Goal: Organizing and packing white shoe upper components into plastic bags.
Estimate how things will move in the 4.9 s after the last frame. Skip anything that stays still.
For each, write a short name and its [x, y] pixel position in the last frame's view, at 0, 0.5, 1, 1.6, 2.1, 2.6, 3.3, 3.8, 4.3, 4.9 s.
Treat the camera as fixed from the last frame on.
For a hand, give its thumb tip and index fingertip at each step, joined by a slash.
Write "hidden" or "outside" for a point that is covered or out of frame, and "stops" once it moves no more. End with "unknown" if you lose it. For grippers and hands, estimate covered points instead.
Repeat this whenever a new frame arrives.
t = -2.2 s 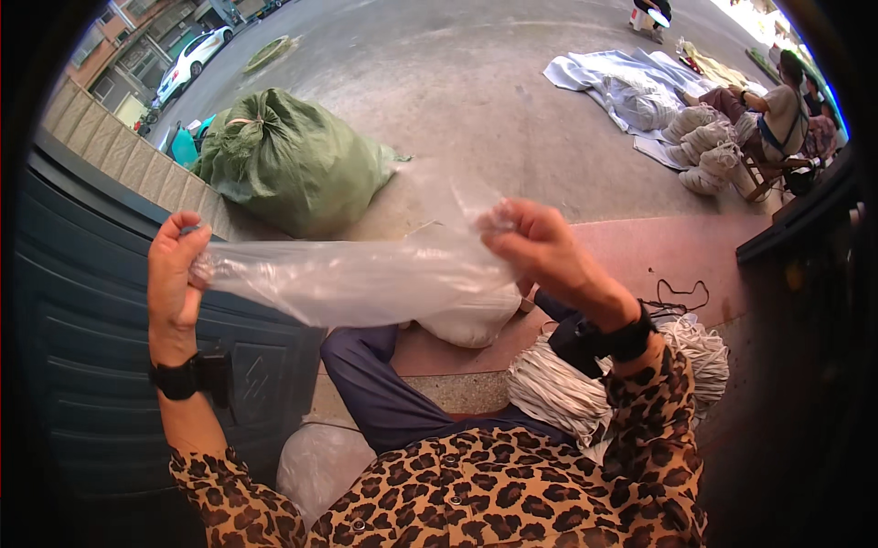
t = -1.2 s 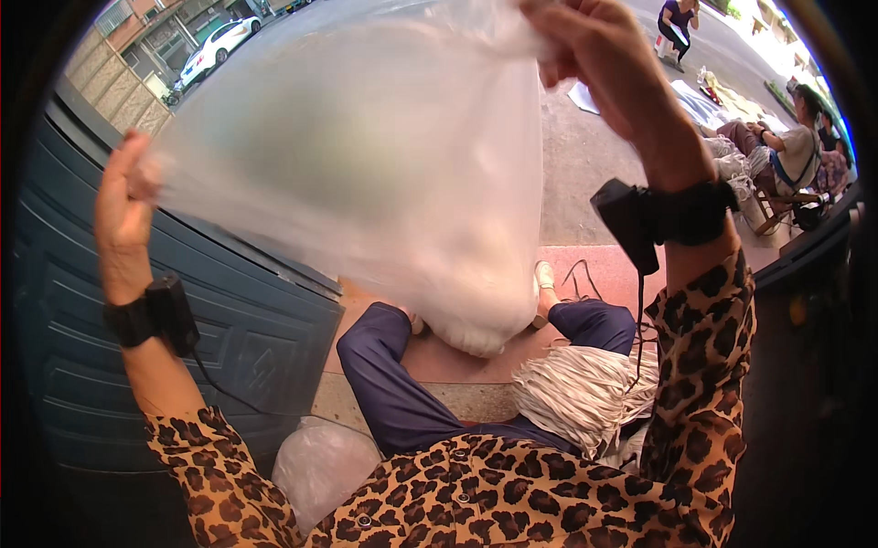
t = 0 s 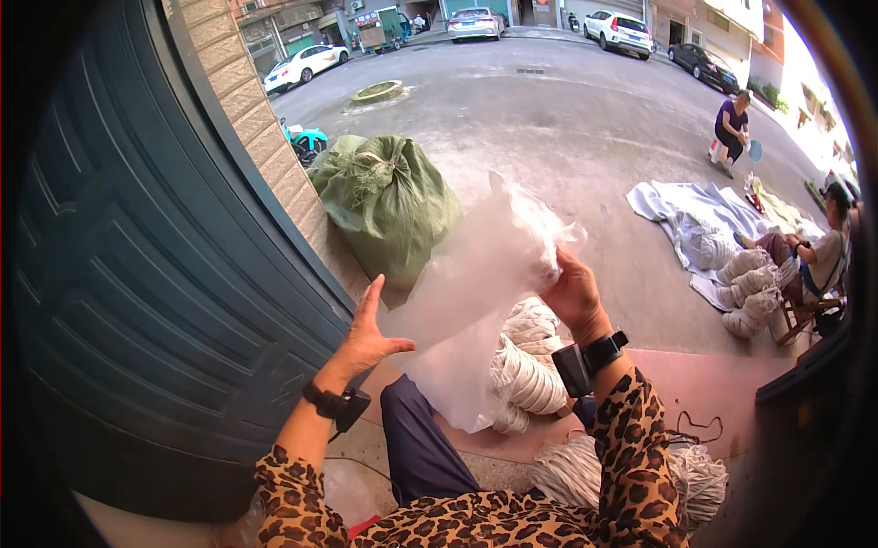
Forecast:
empty clear plastic bag: [473, 281] [468, 284] [438, 296] [448, 361] [483, 353] [453, 342] [456, 368] [469, 368] [471, 362] [362, 406]
left hand: [413, 347]/[380, 277] [478, 309]/[485, 297] [437, 307]/[460, 304] [449, 383]/[458, 379] [436, 354]/[433, 344] [456, 373]/[463, 359] [433, 394]/[443, 385] [438, 422]/[443, 408] [456, 413]/[438, 364] [387, 426]/[363, 404]
right hand: [556, 250]/[534, 240] [520, 258]/[509, 248] [457, 342]/[484, 302] [477, 375]/[479, 368] [510, 340]/[503, 333] [461, 383]/[453, 383] [511, 362]/[478, 378] [487, 394]/[474, 377] [489, 356]/[483, 338] [370, 416]/[371, 399]

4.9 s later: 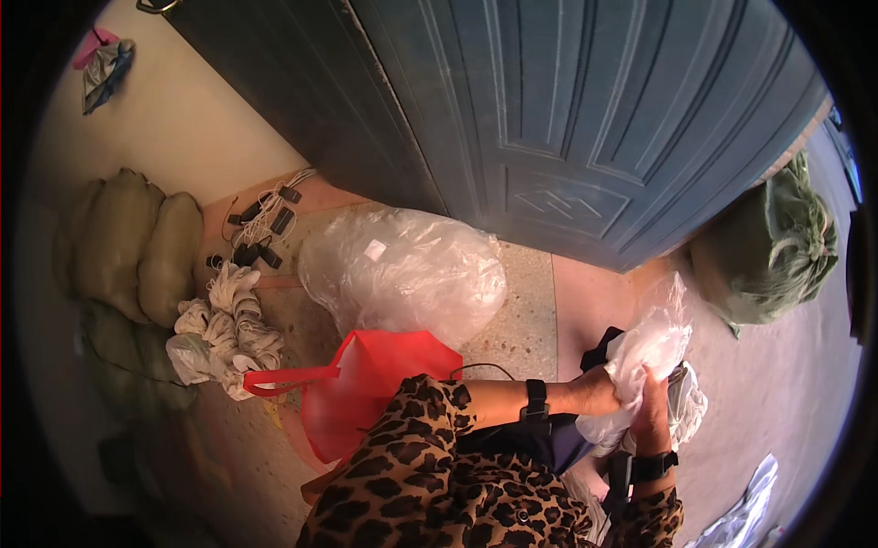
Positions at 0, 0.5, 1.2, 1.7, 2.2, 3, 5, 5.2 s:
empty clear plastic bag: [645, 353] [703, 393] [725, 409] [551, 390] [590, 365] [643, 313] hidden hidden
stuffed clear plastic bag: [405, 274] [393, 275] [400, 270] [433, 260] [536, 285] [538, 277] [462, 287] [412, 265]
left hand: [636, 396]/[649, 356] [353, 285]/[337, 282] [385, 287]/[385, 290] [591, 296]/[589, 298] [502, 259]/[501, 199] [540, 266]/[549, 247] [368, 233]/[371, 234] [256, 224]/[251, 215]
right hand: [642, 374]/[646, 350] [711, 436]/[716, 422] [743, 442]/[752, 425] [600, 384]/[580, 350] [616, 351]/[615, 335] [646, 349]/[662, 301] [621, 363]/[635, 333] [664, 409]/[675, 388]

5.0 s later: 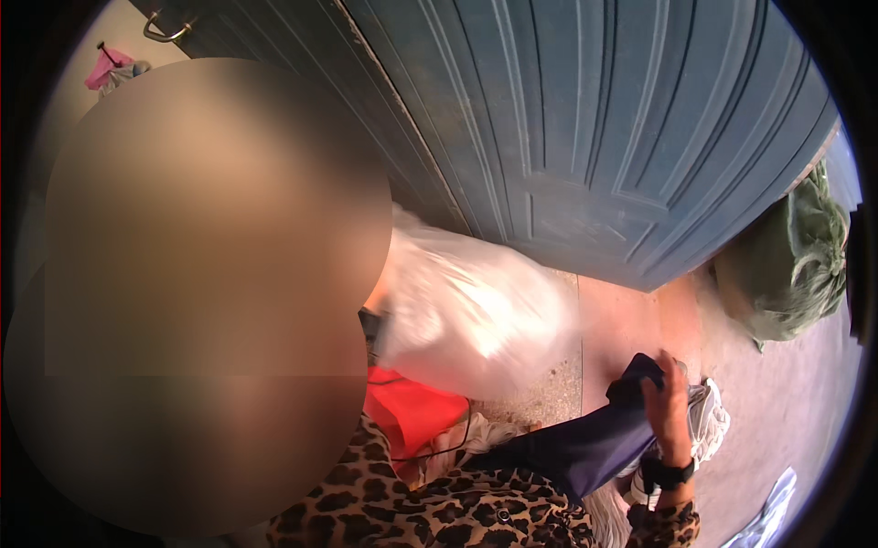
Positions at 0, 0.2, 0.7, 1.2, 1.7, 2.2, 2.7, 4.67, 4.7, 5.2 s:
stuffed clear plastic bag: [466, 315] [416, 291] [417, 359] stops
black shoelace: hidden hidden hidden outside outside outside outside [688, 488] [690, 490] [725, 510]
left hand: [367, 265]/[369, 266] [254, 261]/[248, 251] [464, 326]/[455, 299] [629, 297]/[637, 289] [726, 409]/[730, 409] [674, 427]/[674, 426] [668, 437]/[668, 435] [695, 265]/[690, 268] [693, 264]/[689, 266] [701, 305]/[696, 306]
right hand: [632, 385]/[645, 355] [677, 422]/[688, 400] [707, 513]/[713, 507] outside [630, 533]/[628, 531] [609, 520]/[610, 518] [611, 525]/[608, 525] [680, 502]/[682, 498] [685, 509]/[689, 504] outside/[723, 546]

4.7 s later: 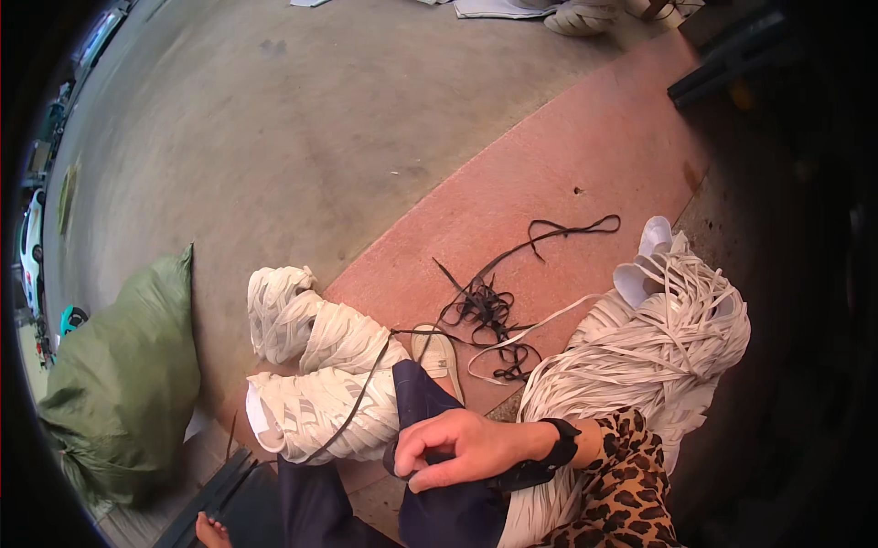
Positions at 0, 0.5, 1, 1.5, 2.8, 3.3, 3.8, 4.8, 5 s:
black shoelace: [379, 359] outside [298, 535] outside [189, 491] outside hidden outside outside
left hand: [199, 512]/[205, 517] [212, 509]/[217, 511] [211, 514]/[208, 505] outside/[208, 545] [234, 538]/[237, 538] outside/[209, 545] unknown

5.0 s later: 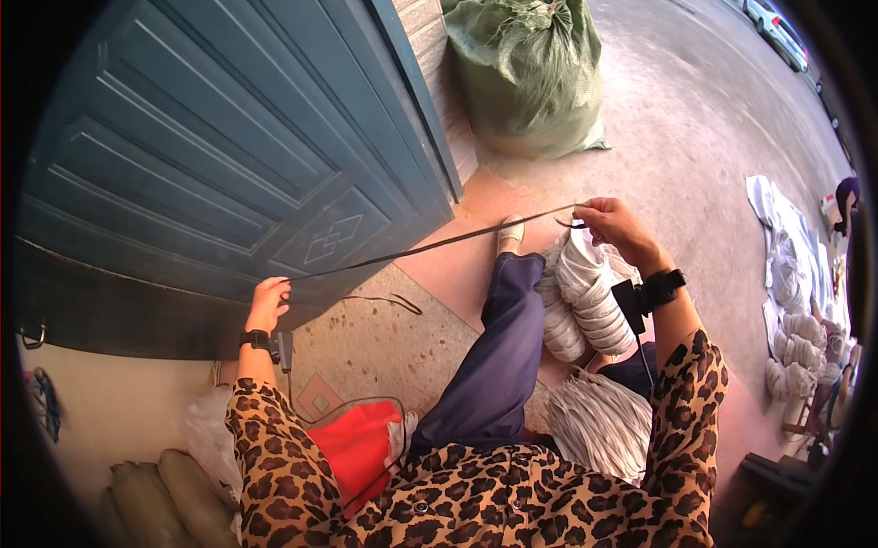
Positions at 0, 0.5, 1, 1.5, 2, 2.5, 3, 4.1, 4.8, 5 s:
black shoelace: [432, 247] [485, 221] [545, 256] [557, 267] [569, 250] [624, 215] [562, 246] hidden [503, 268] [493, 266]
stack of white shoe uppers: [593, 295] [593, 295] [593, 295] [593, 295] [593, 295] [593, 295] [585, 293] [580, 270] [571, 270] [569, 269]
left hand: [287, 283]/[288, 280] [368, 270]/[358, 258] [342, 342]/[340, 334] [335, 321]/[334, 315] [575, 209]/[570, 190] [609, 209]/[606, 218] [556, 299]/[565, 278] [559, 276]/[562, 270] [563, 267]/[565, 264] [560, 259]/[564, 264]
right hand: [577, 210]/[575, 220] [616, 167]/[617, 177] [619, 186]/[619, 194] [623, 222]/[620, 229] [600, 234]/[599, 229] [645, 241]/[654, 228] [611, 336]/[623, 335] [604, 273]/[597, 269] [596, 275]/[590, 272] [594, 275]/[588, 276]

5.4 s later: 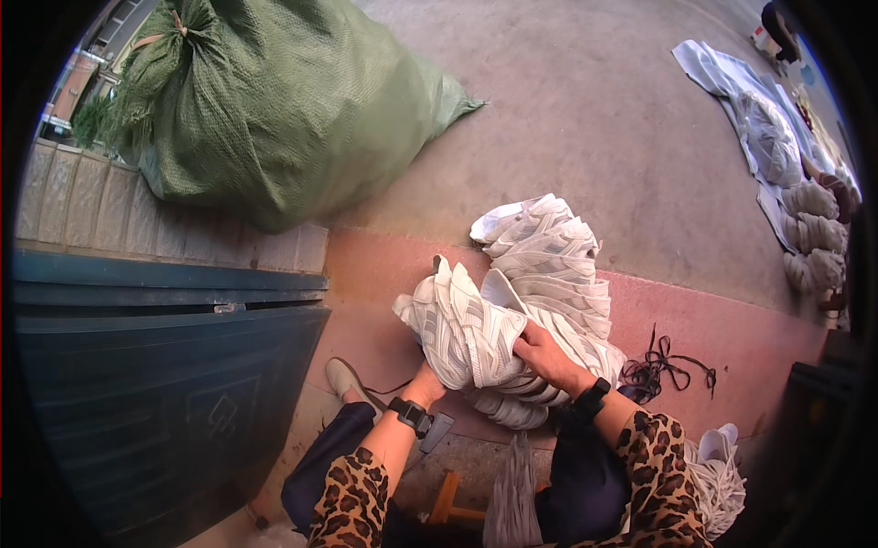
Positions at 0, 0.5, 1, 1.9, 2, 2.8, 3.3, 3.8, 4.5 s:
left hand: [462, 338]/[471, 324] [467, 350]/[468, 331] [442, 343]/[457, 327] unknown
right hand: [510, 337]/[498, 328] [512, 340]/[495, 340] [514, 339]/[500, 341] [512, 346]/[495, 350] [510, 346]/[494, 349] [506, 344]/[489, 344] [509, 350]/[492, 353] [503, 360]/[499, 363] [507, 367]/[497, 369]

